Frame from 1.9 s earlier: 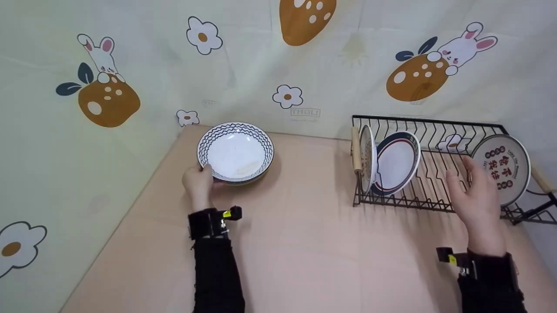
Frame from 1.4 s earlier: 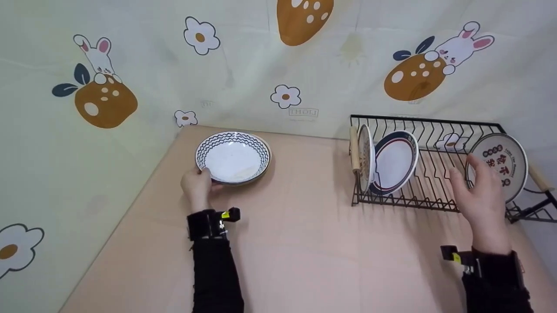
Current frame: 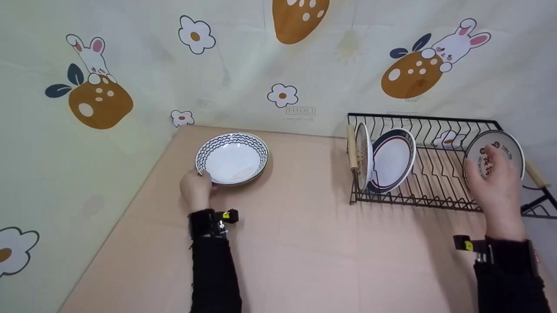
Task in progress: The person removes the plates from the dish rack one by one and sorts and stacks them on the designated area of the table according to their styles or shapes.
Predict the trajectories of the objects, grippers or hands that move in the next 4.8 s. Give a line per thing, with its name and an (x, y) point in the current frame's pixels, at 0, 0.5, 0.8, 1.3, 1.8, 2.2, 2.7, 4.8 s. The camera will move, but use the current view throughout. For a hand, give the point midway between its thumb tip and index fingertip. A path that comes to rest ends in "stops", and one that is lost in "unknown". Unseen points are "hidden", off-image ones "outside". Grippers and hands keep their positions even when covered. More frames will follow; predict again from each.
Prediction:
left hand: (202, 178) (203, 178) (202, 174) (204, 167) (209, 163) (214, 156) (220, 152) (269, 153)
right hand: (478, 154) (482, 152) (490, 150) (505, 145) (514, 145) (516, 147) (516, 152) unknown

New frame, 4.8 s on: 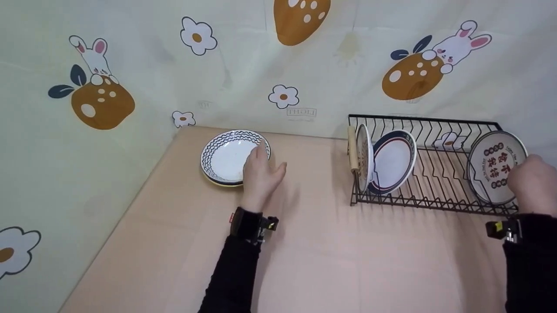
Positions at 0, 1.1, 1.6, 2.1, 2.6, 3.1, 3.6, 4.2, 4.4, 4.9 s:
white plate with red Chinese characters: hidden (515, 160) (512, 151) (501, 142) (491, 137) (465, 137) (437, 141) (401, 150) (389, 155) (366, 166)
left hand: (270, 154) (292, 161) (301, 163) (306, 164) (312, 166) (311, 163) (313, 162) stops

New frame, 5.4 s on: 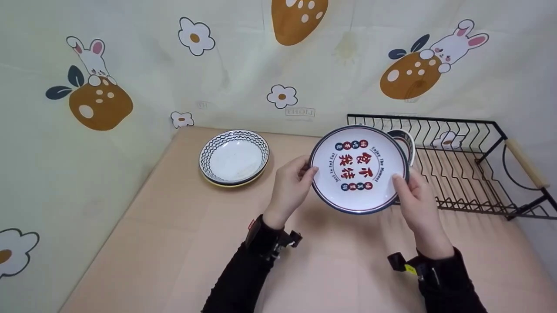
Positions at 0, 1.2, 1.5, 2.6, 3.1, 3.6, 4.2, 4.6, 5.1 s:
white plate with red Chinese characters: (359, 170) (339, 159) (322, 151) (306, 153) (310, 161) (310, 165) (311, 171) stops
left hand: (314, 168) (294, 161) (280, 155) (271, 158) (277, 165) (279, 171) (282, 175) (284, 176) (286, 177)
right hand: (390, 170) (388, 169) (387, 170) (400, 168) (405, 169) (406, 164) (409, 157) (410, 154) (410, 151)

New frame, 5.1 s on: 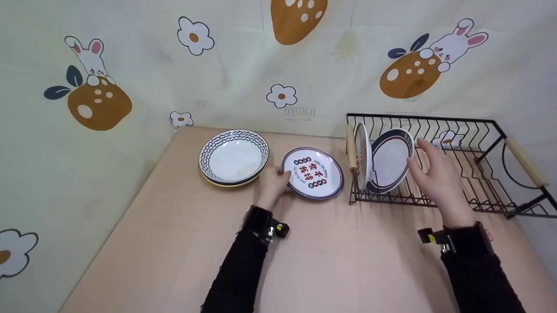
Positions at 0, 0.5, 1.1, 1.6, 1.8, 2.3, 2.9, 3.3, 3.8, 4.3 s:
left hand: (286, 176) (283, 179) (281, 167) (282, 160) (286, 158) (295, 159) (304, 162) (307, 164) (312, 166) (315, 167)
right hand: (410, 151) (408, 149) (411, 146) (411, 146) (410, 147) (406, 152) (399, 160) (404, 159) (406, 160) (409, 161)

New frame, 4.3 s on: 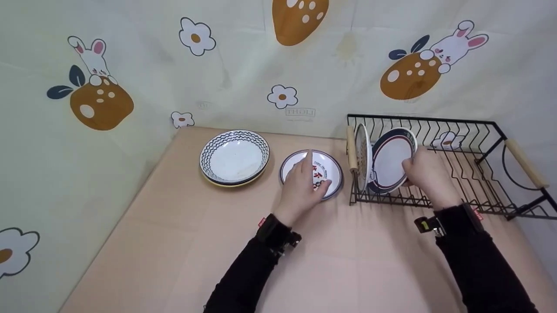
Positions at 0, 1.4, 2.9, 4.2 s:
white plate with dark teal rim and red ring: (393, 161) (422, 152) (422, 141) (373, 158)
right hand: (409, 162) (449, 156) (451, 153) (401, 165)

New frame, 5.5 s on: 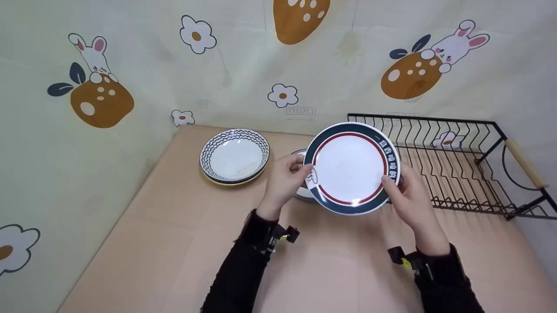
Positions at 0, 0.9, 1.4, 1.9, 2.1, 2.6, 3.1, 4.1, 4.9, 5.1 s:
white plate with dark teal rim and red ring: (352, 169) (329, 157) (316, 152) (309, 152) (304, 151) (304, 156) (306, 163) (308, 171) stops
left hand: (309, 168) (288, 160) (278, 156) (272, 157) (270, 157) (271, 162) (274, 166) (277, 174) stops
right hand: (380, 171) (388, 167) (391, 165) (392, 165) (394, 165) (393, 165) (392, 165) (388, 160) (383, 157) (381, 156)

